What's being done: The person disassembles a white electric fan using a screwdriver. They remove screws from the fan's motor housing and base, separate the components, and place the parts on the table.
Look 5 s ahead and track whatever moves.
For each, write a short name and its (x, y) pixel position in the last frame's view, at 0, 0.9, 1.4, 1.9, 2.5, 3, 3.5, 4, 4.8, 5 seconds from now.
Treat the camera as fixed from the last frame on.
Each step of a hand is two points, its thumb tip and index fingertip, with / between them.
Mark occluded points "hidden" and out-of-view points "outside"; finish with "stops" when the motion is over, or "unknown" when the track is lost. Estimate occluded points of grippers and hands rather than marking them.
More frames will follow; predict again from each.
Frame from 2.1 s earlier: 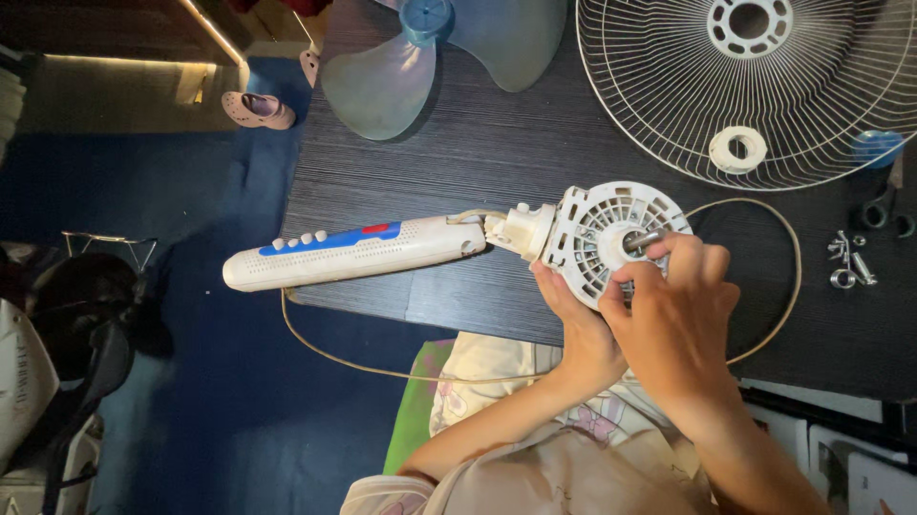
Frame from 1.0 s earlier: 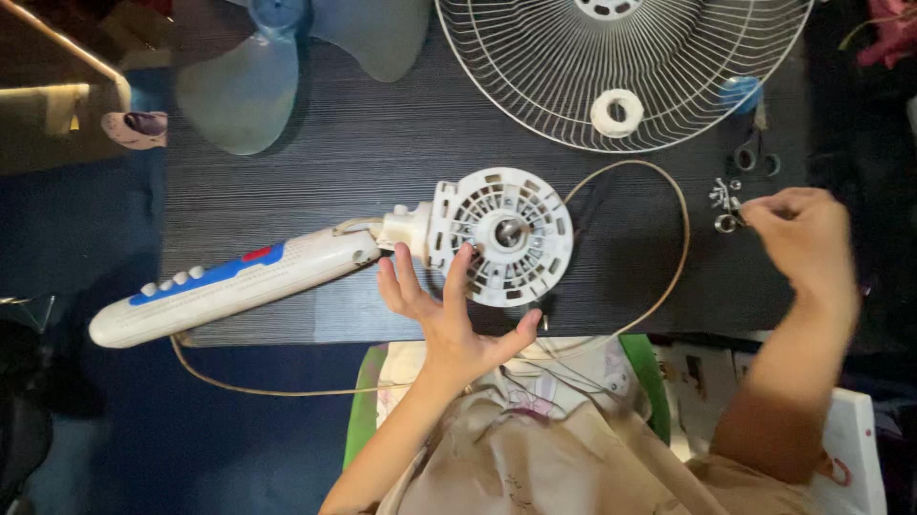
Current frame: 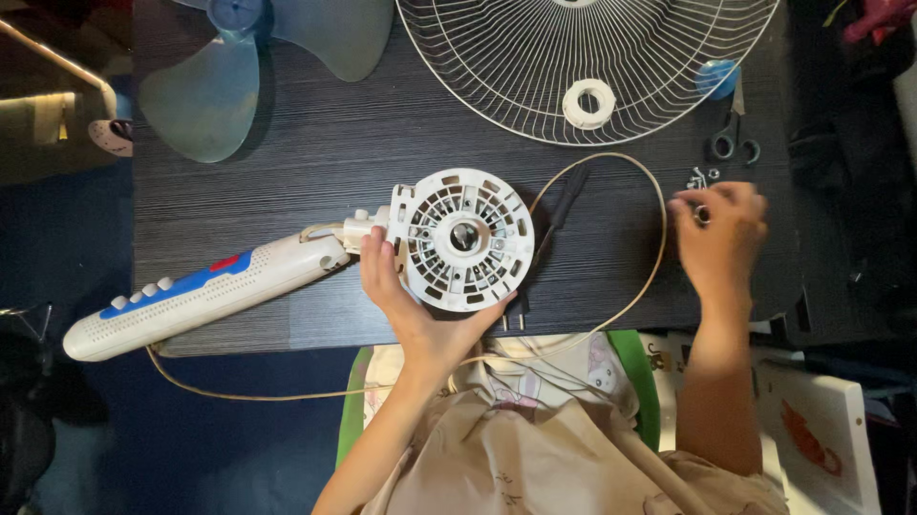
white fan motor housing: (464, 240) (449, 268) (446, 277) (451, 274) (451, 270) (456, 266) (461, 279) (463, 273) (431, 277) (429, 280)
black-handled screwdriver: (563, 205) (563, 205) (578, 233) (588, 237) (742, 234) (777, 232) (566, 334) (448, 351) (381, 377) (352, 386)
left hand: (507, 291)/(384, 245) (460, 339)/(384, 228) (448, 349)/(387, 225) (453, 348)/(387, 215) (472, 355)/(357, 244) (487, 335)/(393, 236) (468, 348)/(423, 227) (470, 351)/(452, 245) (473, 346)/(444, 275) (469, 357)/(446, 272)
right hand: (675, 210)/(683, 208) (578, 208)/(602, 228) (597, 217)/(602, 235) (625, 216)/(619, 198) (801, 225)/(783, 219) (796, 225)/(823, 214) (621, 301)/(724, 267) (532, 317)/(576, 266) (478, 340)/(464, 314) (470, 337)/(477, 286)

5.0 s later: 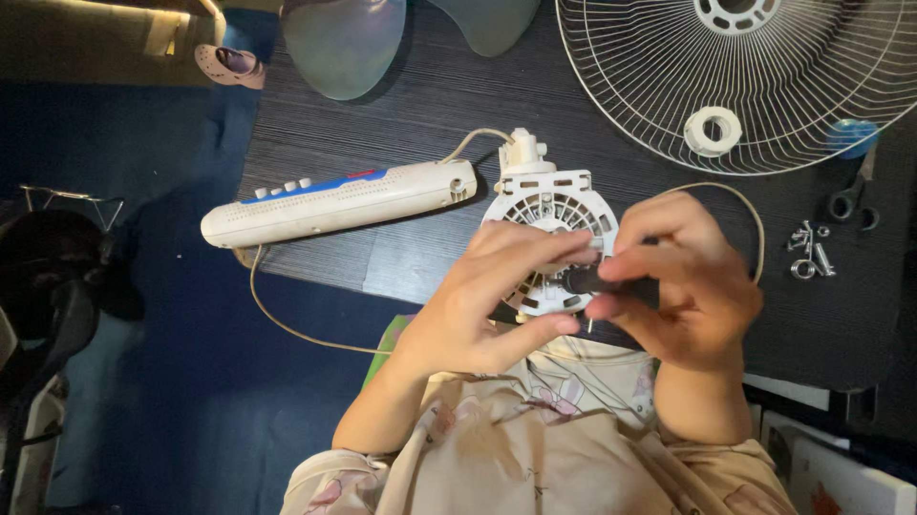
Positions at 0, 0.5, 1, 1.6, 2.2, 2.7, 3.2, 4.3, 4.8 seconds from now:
black-handled screwdriver: (599, 282) (593, 270) (584, 271) (575, 272) (567, 277) (563, 284) (559, 264) (614, 263) (711, 242)
left hand: (570, 327)/(575, 237) (585, 285)/(580, 246) (591, 288)/(578, 246) (578, 289)/(576, 253) (566, 301)/(573, 257) (579, 296)/(555, 262) (555, 292)/(561, 235) (566, 296)/(566, 247) (545, 297)/(531, 292)
right hand: (582, 306)/(605, 258) (578, 277)/(592, 229) (608, 280)/(621, 254) (559, 287)/(582, 254) (580, 293)/(578, 269) (551, 297)/(554, 278) (568, 274)/(580, 240) (647, 269)/(640, 236) (705, 243)/(709, 214)

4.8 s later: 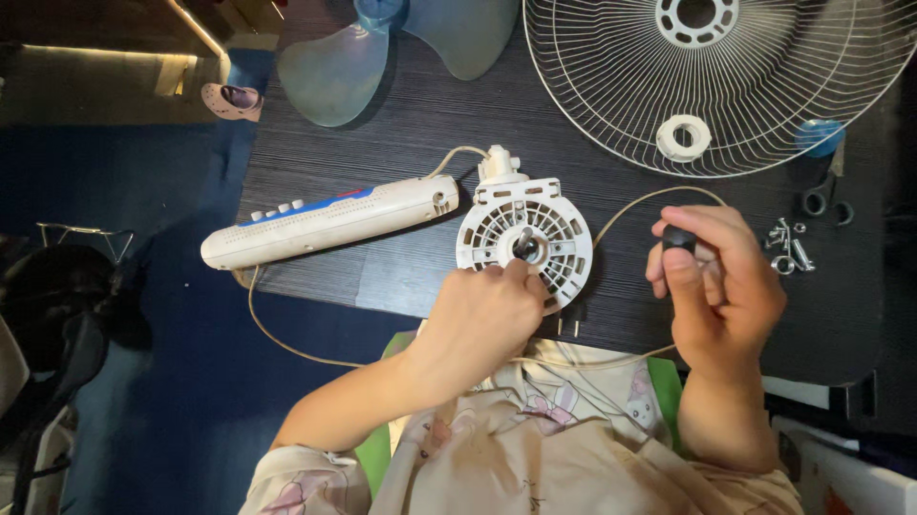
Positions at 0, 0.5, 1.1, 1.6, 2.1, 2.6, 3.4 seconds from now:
black-handled screwdriver: (678, 243) (676, 248) (657, 253) (644, 257) (628, 263) (613, 289) hidden
left hand: (529, 305)/(515, 301) (515, 301)/(515, 295) (536, 298)/(519, 292) (515, 304)/(516, 282) (536, 293)/(519, 285) (545, 311)/(521, 287) (510, 302)/(503, 296)
right hand: (672, 244)/(674, 216) (668, 252)/(667, 225) (653, 257)/(648, 230) (641, 262)/(634, 233) (621, 268)/(615, 237) (579, 298)/(576, 259) (527, 316)/(534, 299)

